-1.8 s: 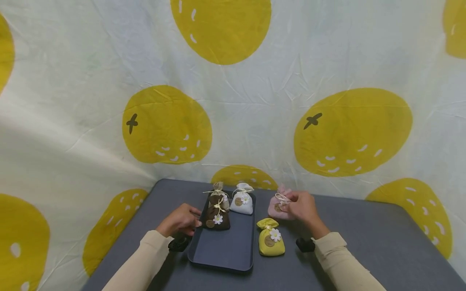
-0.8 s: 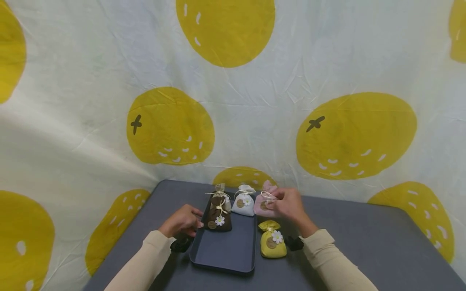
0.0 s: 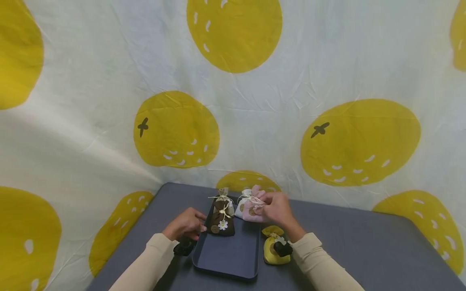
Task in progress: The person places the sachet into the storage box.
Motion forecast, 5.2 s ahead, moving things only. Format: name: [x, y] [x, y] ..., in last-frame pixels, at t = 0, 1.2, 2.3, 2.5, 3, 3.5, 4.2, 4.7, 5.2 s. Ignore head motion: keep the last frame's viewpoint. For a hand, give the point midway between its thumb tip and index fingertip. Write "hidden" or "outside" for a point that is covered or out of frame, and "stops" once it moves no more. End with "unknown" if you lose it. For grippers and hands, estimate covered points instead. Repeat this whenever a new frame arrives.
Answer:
pink sachet: [256, 207] [242, 210] [240, 216] [241, 216] [243, 216] [247, 217] stops
right hand: [262, 210] [252, 214] [254, 223] [254, 223] [255, 224] [266, 217] [283, 249] [285, 250] [289, 246]

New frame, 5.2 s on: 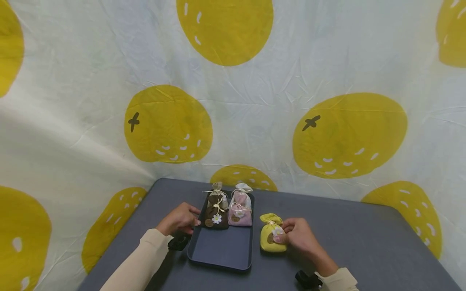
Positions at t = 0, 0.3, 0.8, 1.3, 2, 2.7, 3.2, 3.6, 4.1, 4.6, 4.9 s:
yellow sachet: [273, 235] [272, 232] [269, 229] [263, 226] [255, 224] [247, 222] [241, 220] [236, 220] [230, 220] stops
right hand: [282, 237] [282, 234] [279, 231] [271, 229] [264, 226] [256, 223] [250, 222] [244, 222] [239, 222] stops

